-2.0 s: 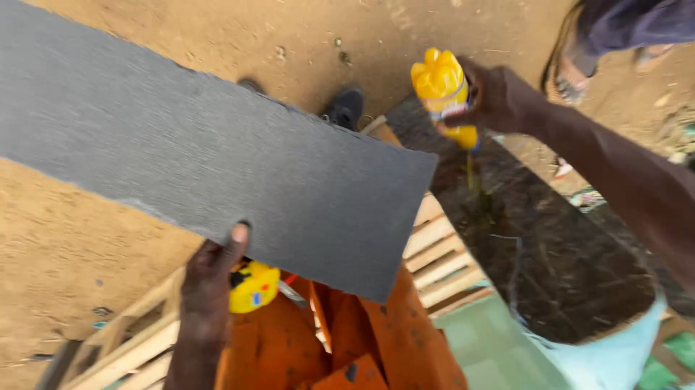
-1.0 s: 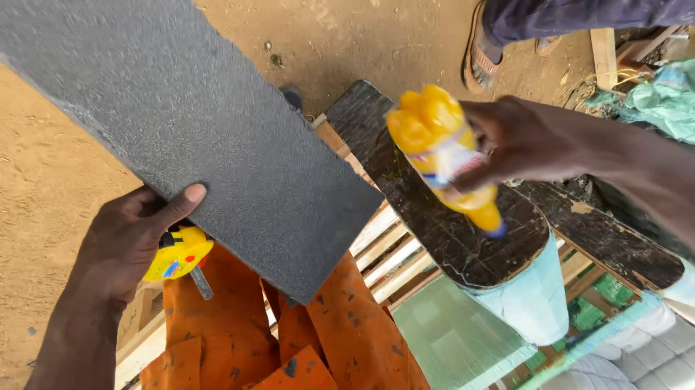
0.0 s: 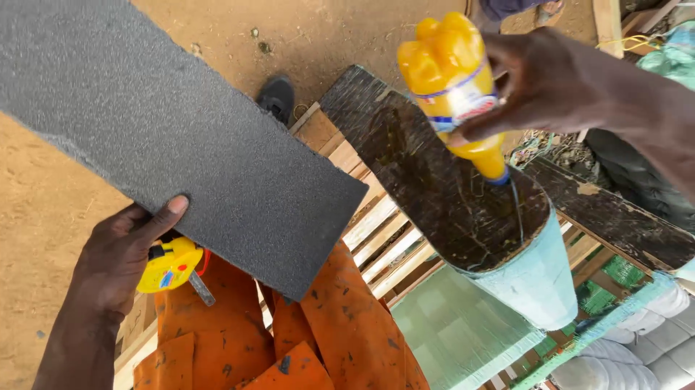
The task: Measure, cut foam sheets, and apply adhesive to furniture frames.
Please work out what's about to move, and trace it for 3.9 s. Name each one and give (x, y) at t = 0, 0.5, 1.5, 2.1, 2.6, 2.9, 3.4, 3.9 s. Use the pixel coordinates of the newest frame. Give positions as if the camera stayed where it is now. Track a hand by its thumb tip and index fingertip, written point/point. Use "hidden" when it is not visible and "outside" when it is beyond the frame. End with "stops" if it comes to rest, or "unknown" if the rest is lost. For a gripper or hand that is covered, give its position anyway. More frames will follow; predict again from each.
dark grey rectangular foam strip: (168, 125) (165, 122) (152, 147) (172, 155) (157, 147) (146, 159) (133, 158) (84, 163)
yellow glue bottle with blue cap: (457, 95) (366, 60) (329, 27) (318, 42) (337, 86) (383, 131) (412, 126) (382, 135)
yellow tape measure with red strap: (168, 266) (186, 255) (165, 265) (170, 258) (170, 272) (153, 292) (126, 296) (55, 327)
thin metal hacksaw blade: (202, 289) (212, 279) hidden hidden (197, 279) (184, 301) (166, 303) (117, 335)
left hand: (183, 203)/(188, 204) (199, 188)/(205, 186) (175, 207)/(157, 235) (177, 205)/(180, 206) (171, 209)/(171, 230) (151, 222)/(145, 253) (119, 225)/(131, 236) (32, 241)/(50, 251)
right hand: (469, 143)/(464, 86) (370, 91)/(361, 41) (327, 42)/(325, 0) (312, 57)/(314, 22) (337, 110)/(335, 77) (392, 151)/(369, 116) (411, 155)/(390, 117) (391, 172)/(375, 125)

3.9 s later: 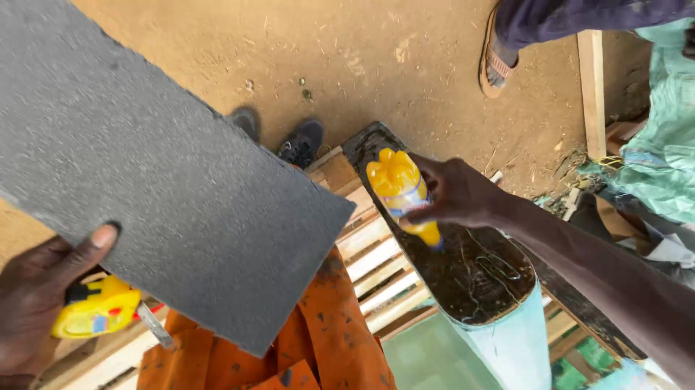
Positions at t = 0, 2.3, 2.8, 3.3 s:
dark grey rectangular foam strip: (147, 168) (289, 381) stops
yellow tape measure with red strap: (96, 309) (247, 258) (270, 237) (287, 221)
thin metal hacksaw blade: (154, 325) (313, 274) (317, 273) (335, 214)
left hand: (111, 231)/(118, 241) (267, 287)/(269, 268) (305, 273)/(317, 271) (318, 215)/(317, 212)

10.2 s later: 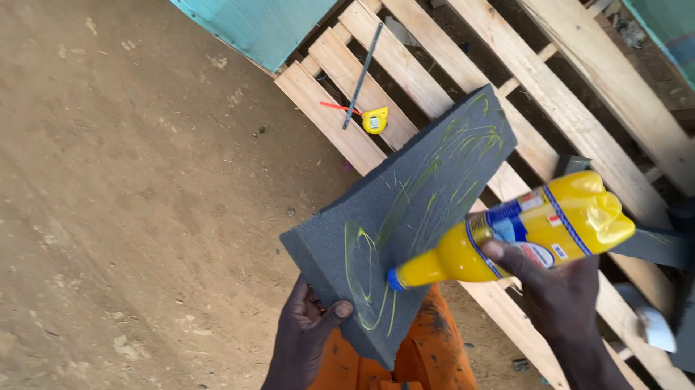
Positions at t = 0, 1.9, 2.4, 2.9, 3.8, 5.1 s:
dark grey rectangular foam strip: (407, 211) hidden (144, 194) (134, 86) (116, 2) outside
yellow glue bottle with blue cap: (519, 233) hidden hidden (470, 114) (318, 177) (339, 205)

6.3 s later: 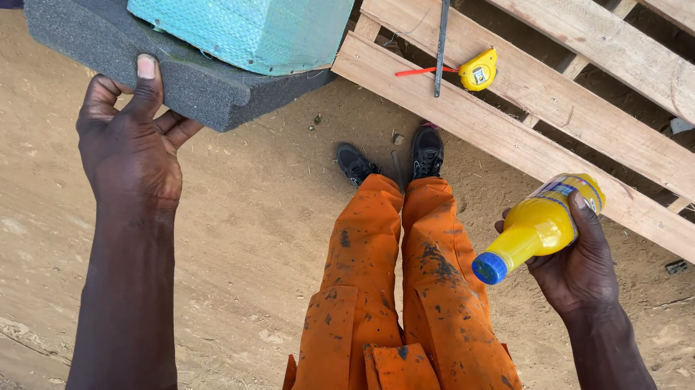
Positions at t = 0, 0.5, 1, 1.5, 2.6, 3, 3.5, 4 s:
dark grey rectangular foam strip: (152, 70) (170, 83) (189, 104) (177, 96) (182, 82) (165, 56) (182, 67) (182, 67)
yellow glue bottle with blue cap: (543, 222) (540, 223) (530, 205) (408, 218) (406, 219) (405, 223) (406, 230) (400, 238)
left hand: (146, 62)/(142, 84) (223, 141)/(257, 128) (306, 119)/(299, 115) (309, 81)/(304, 100) (306, 86)/(305, 95) (198, 106)/(199, 83) (144, 119)/(186, 134) (270, 123)/(278, 126)
right hand: (578, 199)/(550, 190) (572, 196)/(541, 193) (561, 179)/(536, 169) (432, 197)/(411, 191) (426, 201)/(410, 196) (429, 203)/(410, 196) (431, 215)/(404, 201) (430, 217)/(409, 205)

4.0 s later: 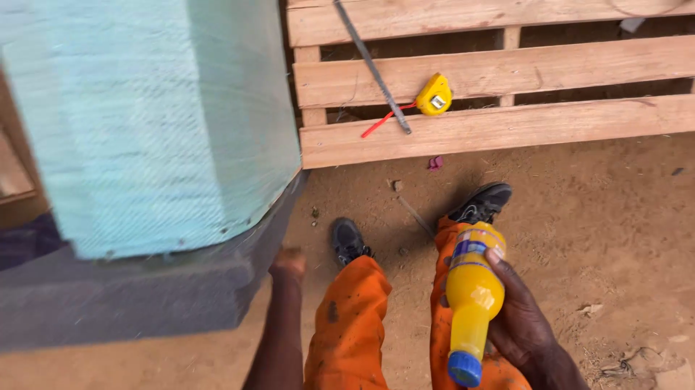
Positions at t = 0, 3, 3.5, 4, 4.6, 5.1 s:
yellow glue bottle with blue cap: (475, 292) hidden hidden outside hidden outside

